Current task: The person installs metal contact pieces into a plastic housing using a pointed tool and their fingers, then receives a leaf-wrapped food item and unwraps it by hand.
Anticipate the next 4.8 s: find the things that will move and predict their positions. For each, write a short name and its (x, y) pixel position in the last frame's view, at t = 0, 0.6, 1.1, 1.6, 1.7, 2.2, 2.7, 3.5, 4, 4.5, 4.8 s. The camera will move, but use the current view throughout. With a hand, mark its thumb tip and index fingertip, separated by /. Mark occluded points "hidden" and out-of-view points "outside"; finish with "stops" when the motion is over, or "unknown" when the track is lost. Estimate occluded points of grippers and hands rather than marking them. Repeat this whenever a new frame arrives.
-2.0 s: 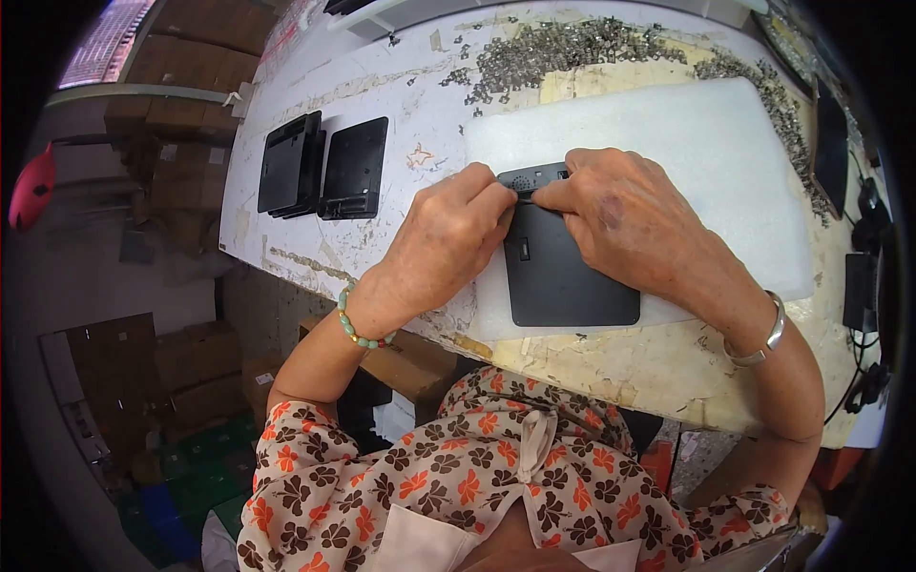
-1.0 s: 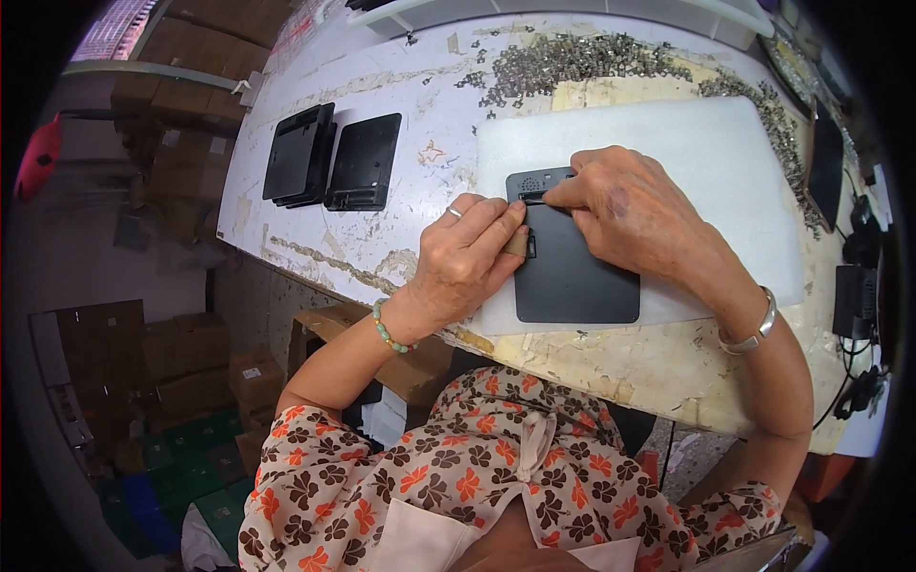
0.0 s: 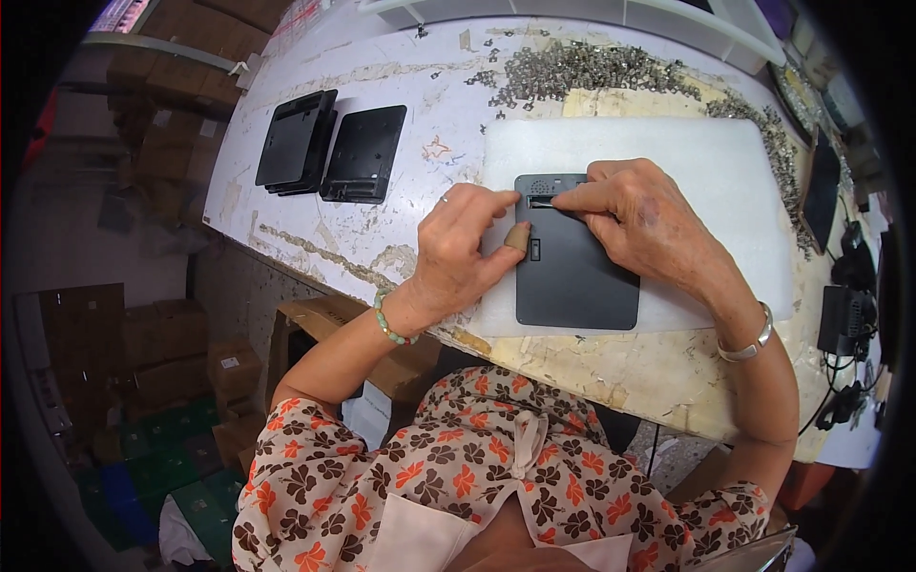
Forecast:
thin pointed metal tool: (545, 204) (541, 205) (539, 203) (544, 205) (541, 205) (545, 205) (548, 205) (542, 205) (536, 204) (598, 197) (656, 244)
left hand: (514, 228)/(513, 202) (520, 222)/(518, 201) (524, 224)/(517, 205) (524, 208)/(519, 214) (524, 209)/(519, 215) (525, 212)/(516, 218) (521, 206)/(520, 212) stops
right hand: (595, 212)/(572, 210) (595, 223)/(568, 212) (589, 235)/(562, 211) (591, 220)/(587, 219) (590, 220)/(585, 217) (570, 232)/(568, 227) (585, 228)/(588, 231) (576, 226)/(576, 230) (570, 226)/(577, 230) (625, 222)/(629, 235) (654, 267)/(657, 265)

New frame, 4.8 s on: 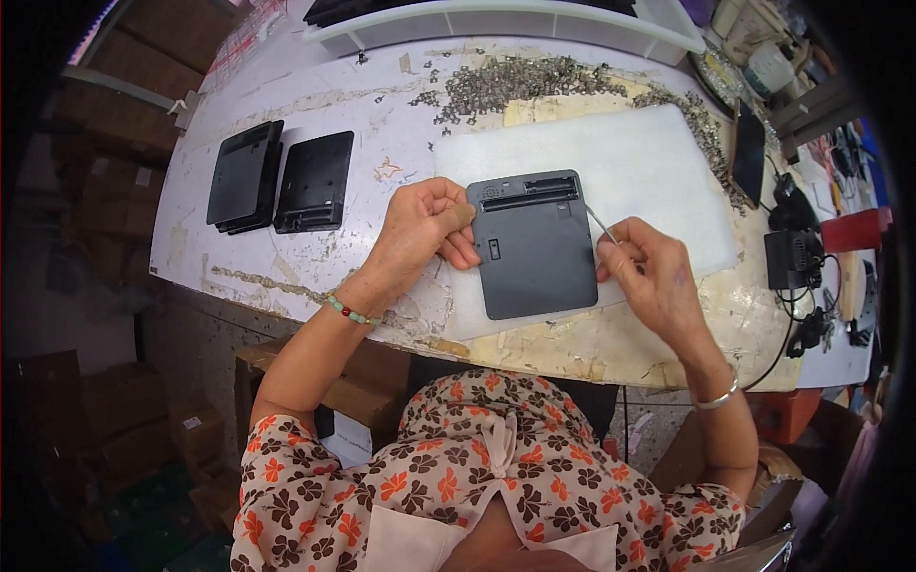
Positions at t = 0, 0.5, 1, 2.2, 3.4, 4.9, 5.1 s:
black plastic housing: (532, 245) (536, 215) (566, 225) (552, 212) (540, 201) (549, 213) (550, 212)
thin pointed metal tool: (603, 227) (624, 167) (509, 119) (507, 236) stops
left hand: (472, 209)/(471, 216) (459, 237)/(460, 248) (503, 207)/(503, 210) (501, 216)/(497, 226) unknown
right hand: (605, 247)/(607, 246) (605, 219)/(604, 201) (540, 161)/(539, 149) (552, 257)/(523, 238) (545, 259)/(544, 263) (549, 262)/(523, 243) (546, 258)/(519, 241)

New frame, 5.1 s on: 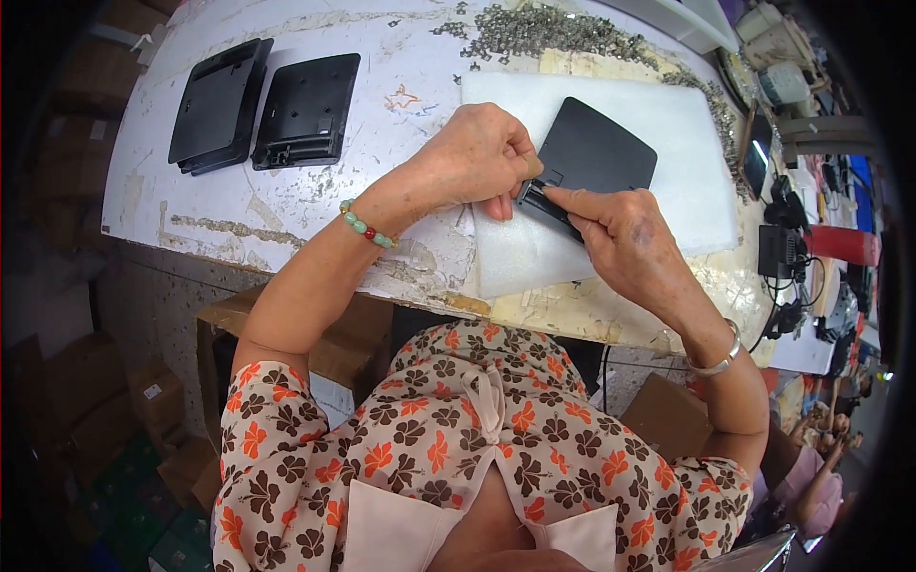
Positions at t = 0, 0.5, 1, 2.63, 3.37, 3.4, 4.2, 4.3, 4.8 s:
thin pointed metal tool: (540, 186) (538, 188) hidden (533, 201) (535, 196) (534, 197) (557, 200) (562, 198) (548, 200)
left hand: (535, 172)/(523, 181) (533, 172)/(526, 184) (531, 171)/(524, 184) (529, 177)/(516, 186) (529, 177)/(517, 185) (530, 177)/(518, 185) (526, 170)/(517, 177) (527, 170)/(516, 178) (522, 170)/(501, 191)
right hand: (583, 217)/(554, 196) (586, 217)/(559, 200) (572, 223)/(574, 230) (578, 243)/(553, 215) (574, 230)/(569, 232) (573, 229)/(569, 233) (599, 233)/(588, 214) (608, 229)/(596, 206) (590, 228)/(578, 219)

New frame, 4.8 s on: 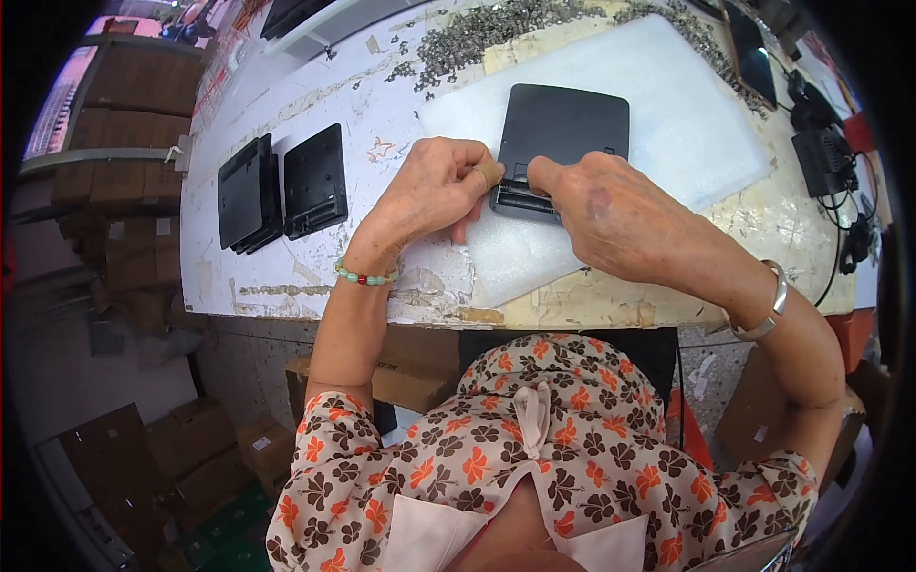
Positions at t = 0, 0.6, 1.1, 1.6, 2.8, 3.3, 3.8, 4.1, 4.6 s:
black plastic housing: (563, 149) (558, 140) (561, 141) (561, 142) (577, 131) (570, 143) (574, 155) stops
thin pointed metal tool: (524, 193) (517, 187) (526, 182) hidden (657, 103) (651, 136) (622, 112) (606, 102) (609, 103)
left hand: (496, 174)/(486, 200) (496, 178)/(480, 206) (500, 174)/(484, 202) (495, 168)/(481, 199) (563, 184)/(551, 104) (575, 188)/(558, 117) (566, 165)/(552, 118) (551, 147)/(552, 102) (548, 148)/(553, 103)
right hand: (576, 206)/(563, 202) (551, 184)/(550, 193) (561, 183)/(570, 188) (606, 114)/(617, 125) (674, 137)/(645, 113) (670, 164)/(649, 129) (644, 133)/(622, 103) (641, 140)/(614, 102) (653, 145)/(618, 101)

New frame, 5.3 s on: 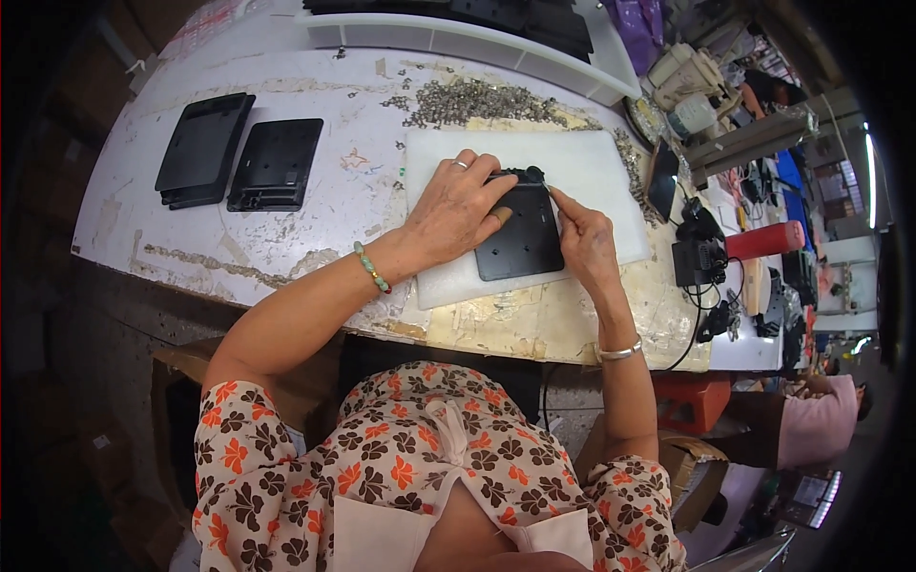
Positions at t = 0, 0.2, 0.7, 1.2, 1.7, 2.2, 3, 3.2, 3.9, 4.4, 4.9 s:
black plastic housing: (517, 225) (513, 224) (509, 225) (510, 226) (509, 225) (503, 225) (504, 225) (504, 224) (517, 212) (520, 187) (490, 102)
thin pointed metal tool: (548, 187) (554, 190) (520, 190) (515, 183) (512, 183) (480, 189) (475, 193) (473, 190) (576, 195) (581, 162) (588, 139)
left hand: (500, 214)/(510, 183) (494, 202)/(496, 175) (483, 195)/(483, 178) (484, 198)/(483, 180) (482, 199)/(481, 179) (470, 201)/(469, 179) (468, 204)/(468, 183) (464, 203)/(466, 183) (467, 190)/(468, 168) (470, 164)/(466, 140) (447, 142)/(434, 96)
right hand: (565, 216)/(552, 191) (567, 212)/(555, 188) (531, 209)/(514, 185) (528, 208)/(511, 184) (526, 215)/(511, 184) (511, 224)/(487, 185) (507, 226)/(480, 190) (507, 221)/(483, 188) (568, 211)/(560, 213) (563, 188)/(560, 183) (590, 132)/(572, 146)

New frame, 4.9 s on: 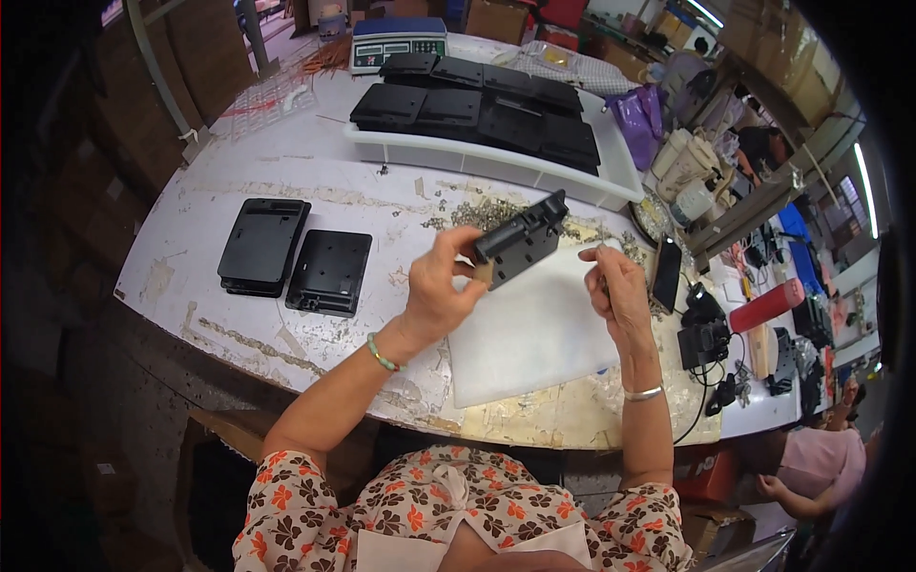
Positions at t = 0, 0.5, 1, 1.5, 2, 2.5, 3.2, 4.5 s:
black plastic housing: (518, 242) (544, 231) (532, 127) (574, 138) stops
thin pointed metal tool: (598, 256) (591, 215) (560, 158) (537, 120) (534, 232) (528, 230) (539, 235) (522, 228)
left hand: (483, 268)/(473, 230) (485, 278)/(489, 236) (490, 294)/(504, 263) (482, 302)/(495, 288) (483, 302)/(495, 295) (471, 286)/(472, 291) (487, 309)/(488, 304) (478, 290)/(473, 289)
right hand: (599, 250)/(585, 262) (586, 240)/(585, 240) (550, 146)/(551, 144) (538, 137)/(535, 136) (530, 248)/(527, 260) (526, 247)/(527, 257) (538, 264)/(544, 270) (523, 261)/(523, 261)

